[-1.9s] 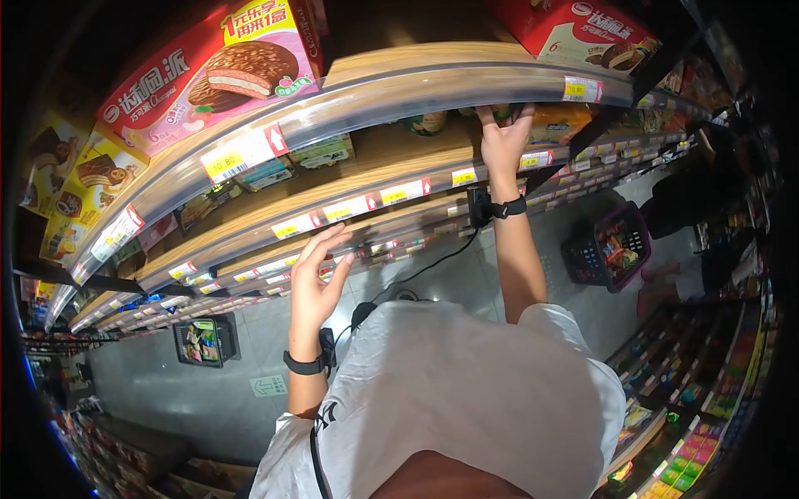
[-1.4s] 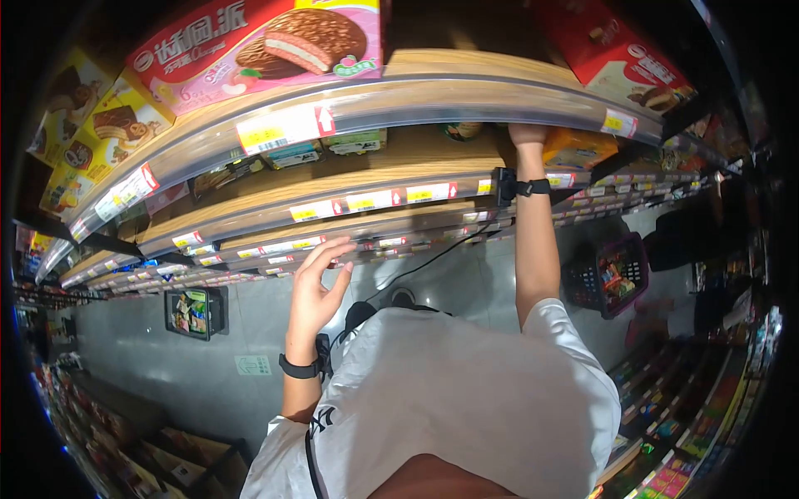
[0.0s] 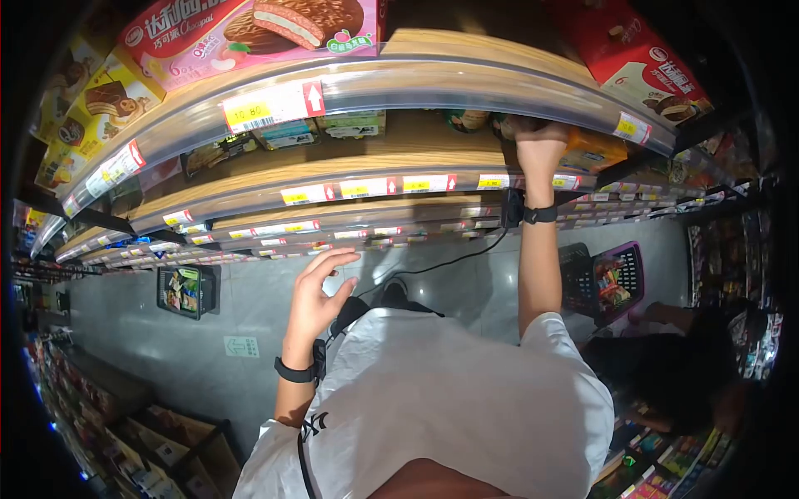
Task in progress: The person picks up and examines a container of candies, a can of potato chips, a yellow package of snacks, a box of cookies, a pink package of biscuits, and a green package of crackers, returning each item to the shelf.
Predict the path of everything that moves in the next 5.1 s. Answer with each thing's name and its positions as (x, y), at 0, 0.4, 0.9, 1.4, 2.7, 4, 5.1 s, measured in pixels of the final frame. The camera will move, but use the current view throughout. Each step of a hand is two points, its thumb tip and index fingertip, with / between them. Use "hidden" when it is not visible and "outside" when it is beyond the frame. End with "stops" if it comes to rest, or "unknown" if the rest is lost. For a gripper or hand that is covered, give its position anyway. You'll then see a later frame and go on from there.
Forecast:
clear box of gold-wrapped candies: hidden hidden hidden hidden (89, 362) (156, 298) (94, 380)
left hand: (354, 280)/(356, 256) (320, 286)/(318, 262) (213, 355)/(208, 341) (180, 379)/(176, 370) (116, 402)/(117, 403) (133, 367)/(138, 373) (101, 379)/(100, 368)
right hand: (511, 109)/(538, 97) (515, 124)/(554, 117) (236, 295)/(227, 281) (183, 366)/(176, 366) (112, 399)/(113, 397) (162, 303)/(165, 292) (103, 391)/(104, 382)

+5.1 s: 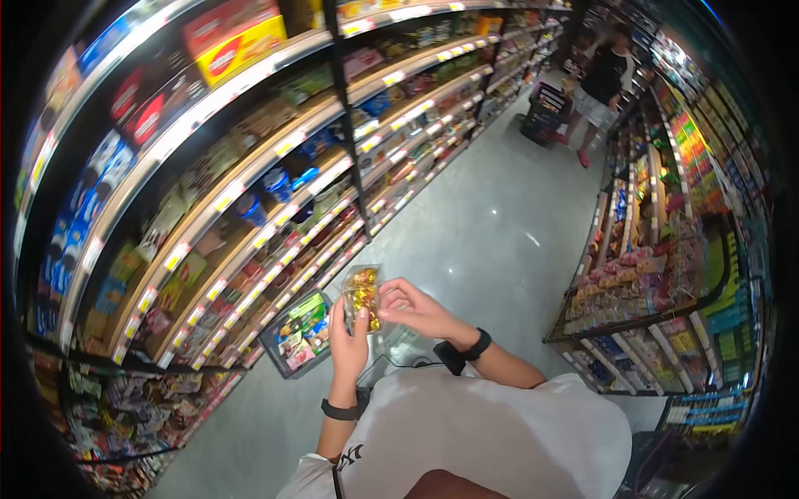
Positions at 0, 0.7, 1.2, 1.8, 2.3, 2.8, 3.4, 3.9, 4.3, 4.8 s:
clear box of gold-wrapped candies: (362, 297) (472, 185) (490, 128) (546, 108) (543, 84) (493, 49) (464, 28) (459, 31) stops
left hand: (362, 310)/(349, 292) (435, 186)/(443, 182) (466, 127)/(470, 131) (526, 102)/(530, 112) (548, 94)/(541, 63) (503, 62)/(482, 34) (466, 50)/(453, 39) (467, 50)/(456, 41) (465, 70)/(457, 67) (482, 129)/(474, 131)
right hand: (384, 317)/(378, 296) (497, 200)/(494, 188) (514, 138)/(509, 131) (563, 115)/(561, 110) (540, 99)/(533, 93) (497, 53)/(493, 47) (470, 31)/(468, 21) (465, 31)/(466, 23) (459, 32)/(463, 28) (441, 73)/(436, 67)

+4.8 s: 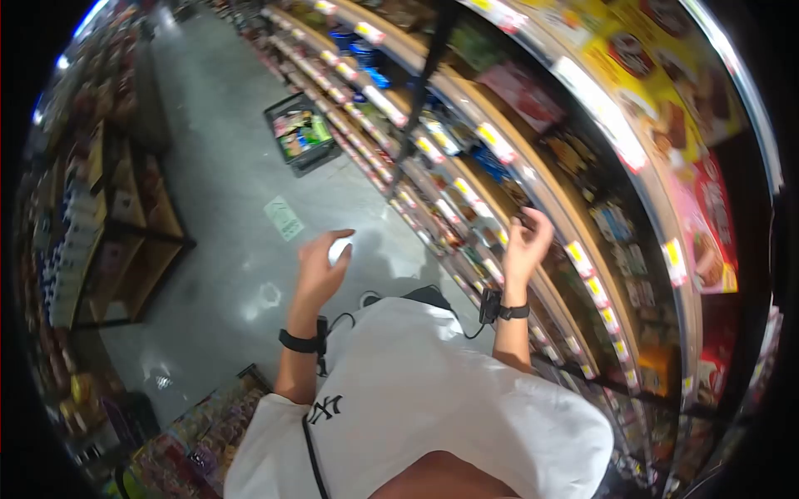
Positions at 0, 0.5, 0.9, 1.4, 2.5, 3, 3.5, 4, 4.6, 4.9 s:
pink biscuit package: (282, 126) (282, 126) (282, 126) (282, 126) (282, 126) (282, 126) (281, 128) (268, 117) (199, 31) (178, 60)
left hand: (349, 247)/(351, 234) (258, 256)/(261, 248) (154, 126)/(157, 118) unknown
right hand: (514, 220)/(527, 211) (282, 201)/(278, 196) (228, 135)/(229, 133) (196, 120)/(198, 118) (224, 42)/(226, 42) (275, 123)/(284, 127) (276, 132)/(284, 136) (264, 119)/(265, 121) (184, 44)/(187, 41) (151, 70)/(155, 66)

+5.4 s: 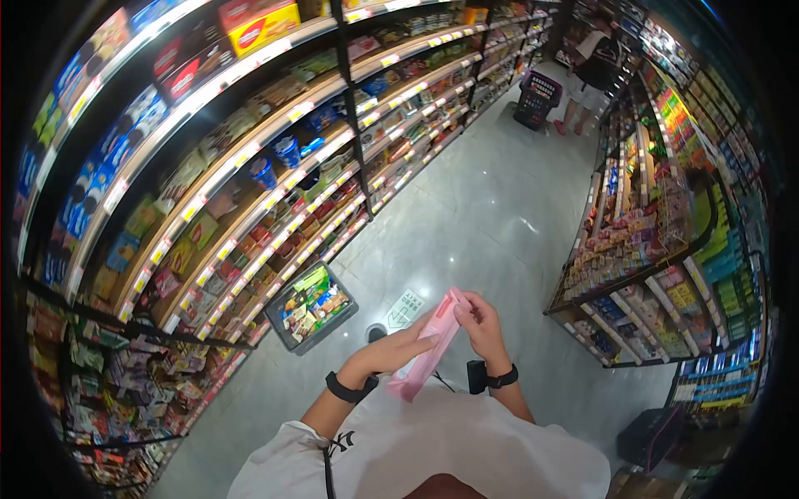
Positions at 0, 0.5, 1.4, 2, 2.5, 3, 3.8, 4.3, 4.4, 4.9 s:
pink biscuit package: (428, 346) (488, 235) (502, 127) (525, 110) (485, 83) (409, 61) (400, 51) (373, 59) (367, 59) (367, 52)
left hand: (435, 336)/(440, 313) (465, 224)/(464, 211) (488, 114)/(484, 111) (514, 104)/(517, 99) (463, 83)/(456, 71) (393, 61)/(390, 62) (409, 45)/(398, 44) (392, 50)/(382, 51) (392, 56)/(383, 57) (394, 95)/(386, 97)
right hand: (454, 310)/(452, 296) (526, 238)/(524, 237) (531, 127)/(527, 126) (542, 103)/(539, 100) (504, 76)/(505, 69) (425, 52)/(427, 41) (396, 35)/(391, 33) (380, 46)/(375, 47) (376, 44)/(369, 45) (378, 45)/(376, 43)

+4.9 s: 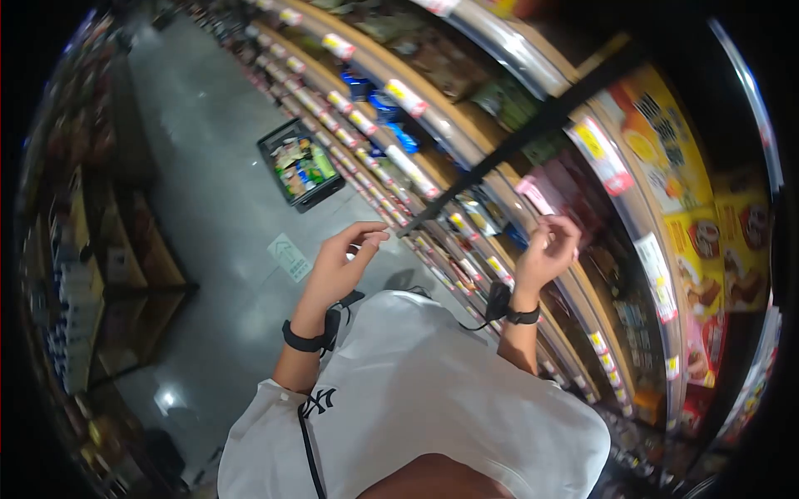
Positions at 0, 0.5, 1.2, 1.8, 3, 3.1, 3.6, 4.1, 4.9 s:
green cracker package: hidden (312, 171) (312, 171) (312, 171) (206, 159) (209, 154) (283, 290) (329, 405) (437, 413)
left hand: (377, 241)/(384, 227) (253, 270)/(258, 257) (212, 134)/(219, 134) (236, 183)/(240, 183) (150, 130)/(156, 107) (146, 123)/(156, 105) (179, 254)/(209, 230) (267, 415)/(309, 411) (425, 438)/(464, 429)
right hand: (544, 220)/(549, 215) (260, 202)/(250, 183) (262, 75)/(260, 74) (305, 181)/(318, 176) (182, 135)/(191, 138) (191, 121)/(188, 134) (249, 381)/(241, 344) outside/(308, 470) (459, 491)/(457, 469)

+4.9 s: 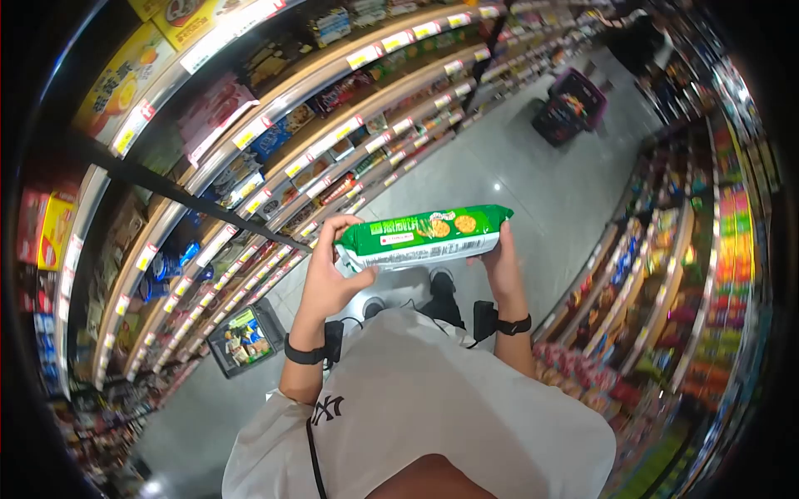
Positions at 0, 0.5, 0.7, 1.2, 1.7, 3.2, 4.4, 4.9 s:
green cracker package: (422, 237) (444, 215) (419, 247) (344, 392) (348, 388) (457, 50) (415, 52) (429, 52)
left hand: (374, 270)/(361, 223) (443, 260)/(407, 239) (414, 295)/(378, 281) (358, 434)/(336, 435) (370, 421)/(327, 419) (423, 87)/(407, 66) (396, 157)/(389, 158) (456, 240)/(445, 241)
right hand: (507, 220)/(473, 222) (479, 160)/(460, 174) (451, 184)/(435, 200) (348, 306)/(338, 305) (367, 312)/(347, 287) (473, 67)/(468, 62) (426, 69)/(426, 59) (437, 212)/(411, 228)

